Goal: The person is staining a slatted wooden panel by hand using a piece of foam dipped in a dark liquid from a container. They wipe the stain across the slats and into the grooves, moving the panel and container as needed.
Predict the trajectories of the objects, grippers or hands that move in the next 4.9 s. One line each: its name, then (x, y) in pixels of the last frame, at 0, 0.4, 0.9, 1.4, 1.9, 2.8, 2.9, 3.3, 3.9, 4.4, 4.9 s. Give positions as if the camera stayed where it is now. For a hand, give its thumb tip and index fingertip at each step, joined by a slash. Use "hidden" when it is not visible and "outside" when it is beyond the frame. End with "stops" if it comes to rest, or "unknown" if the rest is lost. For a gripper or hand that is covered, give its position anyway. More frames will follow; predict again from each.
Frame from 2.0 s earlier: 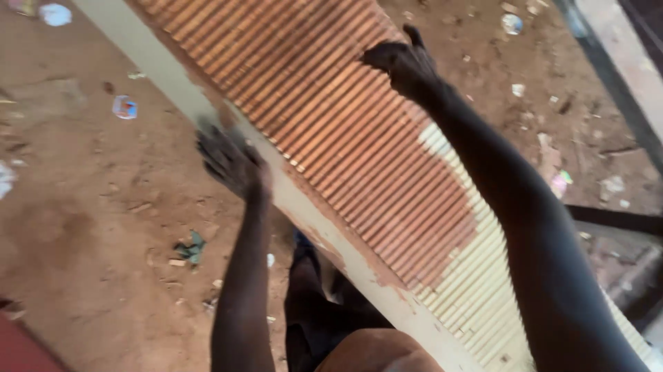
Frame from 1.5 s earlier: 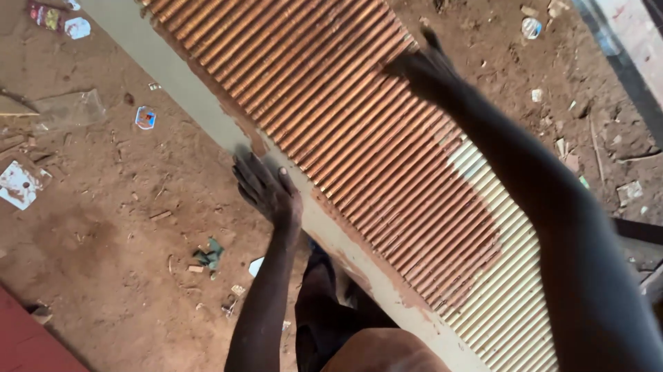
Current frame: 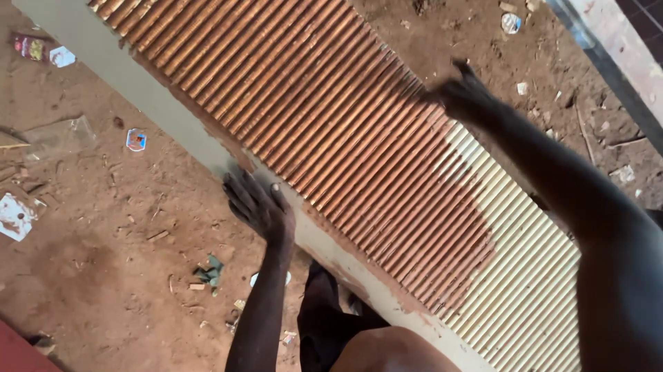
small flat brown applicator pad: (423, 97) (385, 61) (412, 112) (329, 23) (312, 28) (404, 129) (400, 144) (391, 171) (332, 124) (471, 191) (402, 178)
left hand: (274, 181)/(242, 170) (246, 161)/(212, 151) (194, 146)/(158, 140) (206, 146)/(170, 138) (201, 141)/(164, 132) (201, 146)/(165, 137) (204, 146)/(167, 136) (210, 144)/(171, 132) (174, 107)/(125, 85) (149, 27)/outside (212, 6)/outside
right hand: (430, 82)/(400, 87) (412, 63)/(381, 68) (427, 108)/(393, 112) (345, 34)/(324, 26) (331, 25)/(317, 35) (430, 145)/(398, 133) (414, 161)/(395, 149) (395, 183)/(389, 165) (328, 119)/(328, 129) (461, 181)/(461, 184) (399, 176)/(400, 177)

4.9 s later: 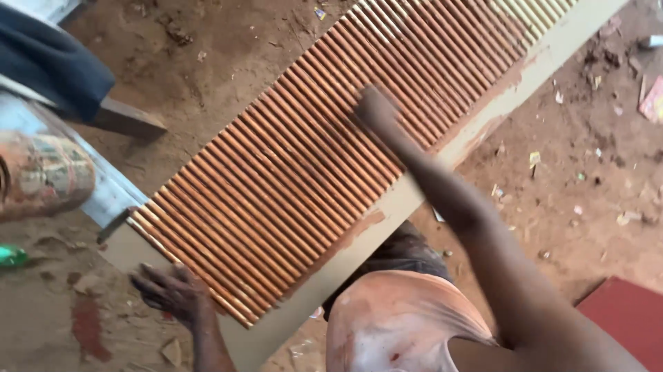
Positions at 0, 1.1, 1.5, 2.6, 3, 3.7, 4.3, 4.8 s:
small flat brown applicator pad: (359, 106) (442, 73) (403, 80) (267, 170) (253, 160) hidden hidden (449, 81)
open metal stain can: (39, 176) (39, 176) (39, 176) outside outside (273, 142) (501, 156) (449, 73)
left hand: (173, 264)/(135, 267) (153, 245)/(114, 245) unknown
right hand: (357, 110)/(359, 107) (435, 75)/(436, 74) (405, 84)/(403, 82) (272, 170)/(263, 163) (258, 160)/(248, 150) (268, 160)/(255, 149) (429, 147)/(420, 137) (467, 83)/(451, 74)

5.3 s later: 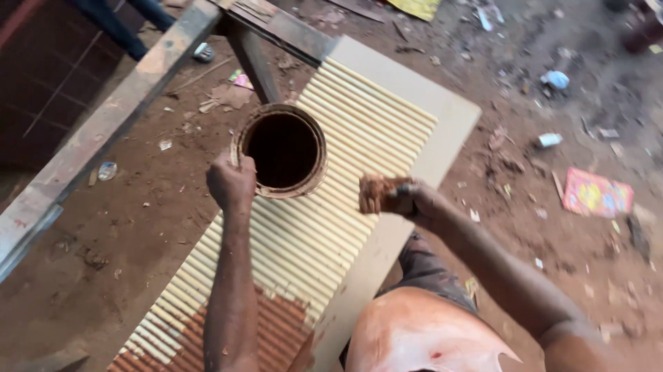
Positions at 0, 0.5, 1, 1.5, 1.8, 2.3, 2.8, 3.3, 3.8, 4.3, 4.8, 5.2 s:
small flat brown applicator pad: (379, 194) (439, 128) (441, 99) (439, 99) (432, 99) (403, 129) (285, 228) (291, 204) (285, 218) (189, 298) (201, 286) (226, 240)
open metal stain can: (280, 151) (317, 4) outside outside outside (308, 32) stops
left hand: (244, 155)/(241, 153) (289, 28)/(283, 32) (301, 15)/(294, 23) (295, 19)/(288, 27) (310, 11)/(292, 16) (310, 95)/(279, 100) (363, 261)/(345, 270) (358, 264)/(339, 274) outside outside outside outside
right hand: (390, 190)/(379, 188) (452, 119)/(434, 122) (454, 87)/(436, 95) (451, 92)/(436, 96) (446, 87)/(430, 93) (412, 113)/(394, 125) (303, 218)/(287, 231) (298, 191)/(295, 212) (285, 215)/(283, 223) (198, 274)/(192, 294) (196, 277)/(201, 295) (226, 219)/(233, 245)

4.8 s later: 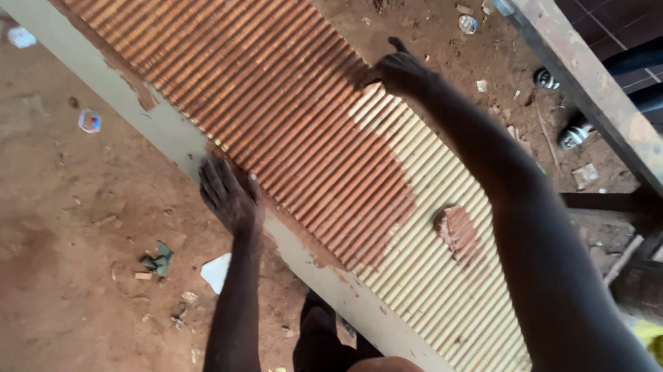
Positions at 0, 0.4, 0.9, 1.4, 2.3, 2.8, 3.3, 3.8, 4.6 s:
small flat brown applicator pad: (368, 79) (423, 117) (523, 213) (419, 140) (367, 89) (402, 171) (351, 89) (328, 62) (477, 212)
left hand: (252, 169)/(220, 157) (233, 162)/(198, 150) (226, 152)/(190, 142) (235, 152)/(198, 142) (248, 165)/(215, 152) (218, 149)/(186, 136) (230, 153)/(199, 138) (231, 149)/(197, 137) (252, 180)/(217, 164)
right hand: (381, 74)/(356, 78) (451, 122)/(417, 126) (532, 215)/(506, 208) (421, 135)/(426, 140) (380, 99)/(361, 100) (417, 175)/(390, 179) (373, 101)/(342, 98) (352, 62)/(324, 69) (483, 208)/(455, 210)

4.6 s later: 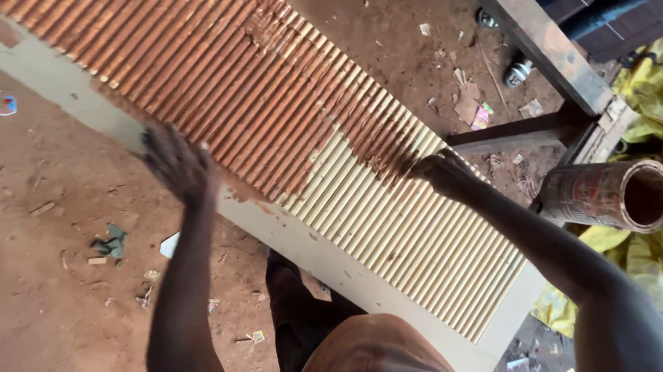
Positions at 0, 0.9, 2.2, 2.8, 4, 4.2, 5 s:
small flat brown applicator pad: (418, 169) (278, 36) (332, 120) (410, 193) (383, 204) (392, 210) (368, 162)
left hand: (201, 139)/(164, 121) (241, 147)/(208, 132) (228, 143)/(193, 128) (205, 135)/(168, 122) (203, 132)/(166, 119) (203, 131)/(165, 118) (202, 128)/(163, 113)
right hand: (424, 166)/(399, 169) (298, 36)/(282, 40) (341, 125)/(320, 127) (421, 196)/(396, 197) (395, 210)/(368, 206) (394, 211)/(372, 207) (360, 157)/(374, 165)

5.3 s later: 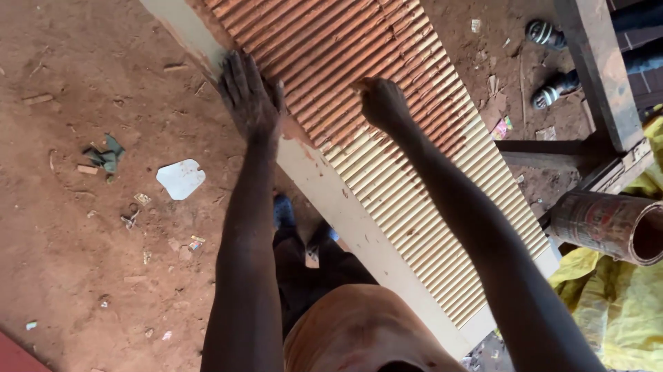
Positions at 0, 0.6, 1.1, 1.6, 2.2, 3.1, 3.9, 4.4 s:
small flat brown applicator pad: (362, 87) (389, 142) (381, 130) (384, 147) (352, 111) outside (396, 97) (413, 115)
left hand: (278, 75)/(245, 50) (280, 73)/(247, 47) (283, 76)/(250, 52) (292, 92)/(259, 70) (293, 93)/(260, 72) (304, 116)/(274, 98) (278, 127)/(252, 117) (283, 103)/(253, 85)
right hand: (363, 88)/(353, 92) (396, 151)/(376, 146) (384, 139)/(365, 132) (393, 155)/(369, 149) (366, 120)/(338, 108) outside (401, 102)/(393, 102) (428, 128)/(404, 118)

